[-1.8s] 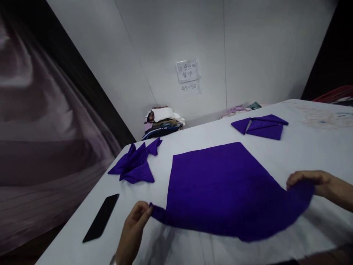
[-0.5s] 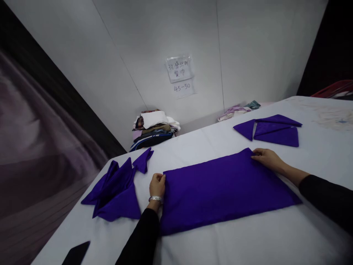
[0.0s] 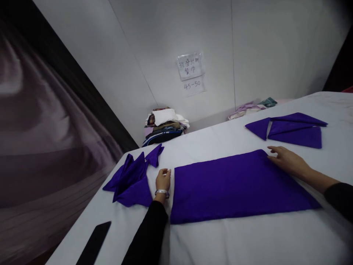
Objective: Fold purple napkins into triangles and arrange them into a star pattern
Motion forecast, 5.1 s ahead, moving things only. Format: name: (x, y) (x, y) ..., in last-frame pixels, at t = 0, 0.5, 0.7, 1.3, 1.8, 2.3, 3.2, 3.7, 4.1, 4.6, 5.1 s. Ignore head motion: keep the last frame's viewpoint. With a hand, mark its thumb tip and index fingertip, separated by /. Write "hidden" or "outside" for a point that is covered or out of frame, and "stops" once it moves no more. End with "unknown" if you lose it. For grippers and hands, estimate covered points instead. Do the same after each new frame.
purple cloth napkin: (232, 187) (231, 186) (232, 186) (222, 187) (223, 185) (221, 187) (215, 184) (218, 186) (222, 186) (223, 184) (226, 185)
left hand: (171, 170)/(170, 169) (197, 214)/(190, 195) (172, 213)/(166, 200) (176, 210)/(173, 197) (209, 174)/(203, 164) (184, 171)/(177, 165) (213, 200)/(206, 183) unknown
right hand: (268, 156)/(266, 149) (274, 210)/(259, 188) (297, 200)/(282, 180) (292, 204)/(278, 181) (221, 177)/(219, 164) (252, 161)/(252, 151) (243, 209)/(235, 180) (267, 204)/(259, 179) (288, 203)/(276, 180) (223, 177)/(221, 163) (254, 163)/(255, 152)

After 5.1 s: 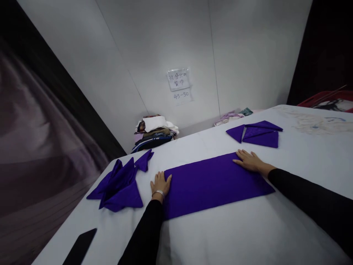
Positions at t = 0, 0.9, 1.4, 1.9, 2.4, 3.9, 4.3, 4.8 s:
purple cloth napkin: (210, 184) (211, 183) (210, 183) (224, 177) (237, 175) (230, 172) stops
left hand: (173, 175)/(166, 171) (171, 196)/(165, 191) (168, 197)/(166, 195) (199, 163)/(197, 160) (233, 173)/(232, 169) (231, 190)/(223, 177) (231, 188)/(223, 176) (227, 199)/(229, 195)
right hand: (232, 162)/(233, 153) (230, 197)/(224, 178) (231, 205)/(222, 186) (235, 180)/(227, 173) (250, 164)/(241, 167) (253, 196)/(244, 177) (262, 210)/(251, 186) (282, 192)/(269, 186)

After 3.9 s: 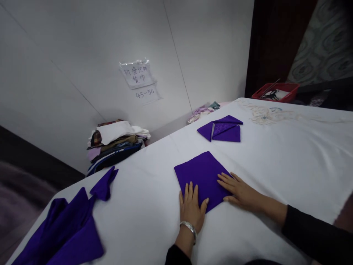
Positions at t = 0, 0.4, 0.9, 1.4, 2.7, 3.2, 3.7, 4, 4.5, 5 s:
purple cloth napkin: (203, 179) (204, 179) (205, 180) (204, 180) (213, 194) (214, 193) (213, 194) (209, 195) (202, 201) (203, 204)
left hand: (205, 199)/(197, 185) (205, 197)/(197, 184) (201, 212)/(204, 205) (202, 216)/(205, 206) (196, 193)/(188, 180) (185, 177)/(177, 170) (196, 204)/(194, 192) (216, 247)/(214, 225) (171, 224)/(182, 216) (184, 213)/(179, 198)
right hand: (224, 202)/(215, 183) (233, 215)/(222, 191) (246, 192)/(236, 187) (238, 191)/(230, 190) outside/(197, 238) outside/(197, 238) outside/(199, 233) (242, 219)/(226, 208) (247, 245)/(227, 241) (194, 223)/(181, 208)

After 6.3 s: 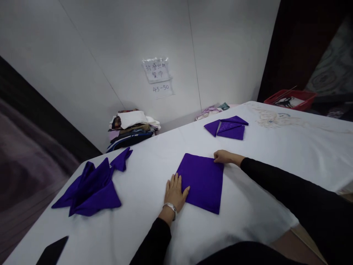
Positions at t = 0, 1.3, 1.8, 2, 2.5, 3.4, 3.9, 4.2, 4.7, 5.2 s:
purple cloth napkin: (201, 181) (194, 178) (194, 179) (194, 180) (195, 181) (194, 187) (192, 186) stops
left hand: (187, 186)/(180, 176) (220, 175)/(222, 178) (225, 185)/(225, 180) (222, 186)/(223, 184) (216, 192)/(222, 189) (186, 219)/(179, 200) (176, 216)/(172, 204) (178, 219)/(172, 205) (171, 219)/(171, 208) (169, 222)/(172, 210)
right hand: (216, 163)/(216, 163) (230, 170)/(228, 172) (231, 175)/(223, 174) (233, 179)/(222, 176) (232, 189)/(220, 184) (194, 175)/(192, 176) (188, 172)/(184, 167) stops

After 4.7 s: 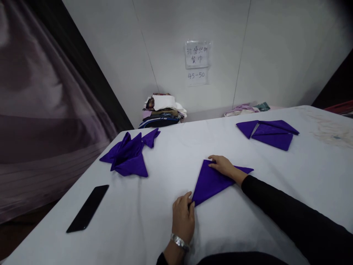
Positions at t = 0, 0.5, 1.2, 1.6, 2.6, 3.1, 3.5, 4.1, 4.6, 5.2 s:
left hand: (191, 204)/(192, 194) (189, 206)/(193, 196) (218, 181)/(211, 168) (216, 181)/(210, 169) (217, 182)/(210, 168) (179, 206)/(176, 192) (195, 212)/(192, 207) (187, 212)/(191, 213) (223, 188)/(212, 171) (220, 188)/(209, 171)
right hand: (210, 165)/(208, 158) (209, 166)/(208, 158) (209, 163)/(208, 156) (214, 166)/(212, 157) (213, 181)/(207, 165) stops

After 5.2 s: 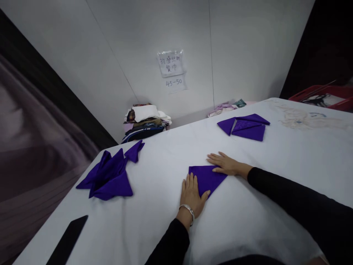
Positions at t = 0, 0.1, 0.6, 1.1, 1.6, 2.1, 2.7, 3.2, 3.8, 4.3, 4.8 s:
left hand: (208, 190)/(196, 176) (208, 191)/(196, 176) (209, 193)/(199, 175) (210, 192)/(196, 176) (206, 189)/(194, 175) (204, 189)/(193, 176) (203, 190)/(194, 175) (184, 202)/(179, 188) (216, 219)/(200, 191) (204, 216)/(192, 194) (215, 203)/(200, 182)
right hand: (214, 171)/(207, 160) (220, 164)/(213, 155) (193, 190)/(185, 175) (203, 176)/(197, 161) (223, 170)/(216, 158) (214, 190)/(204, 172) (197, 194)/(189, 174) (200, 193)/(192, 177) (200, 193)/(192, 178) (199, 191)/(192, 178) (199, 187)/(191, 177)

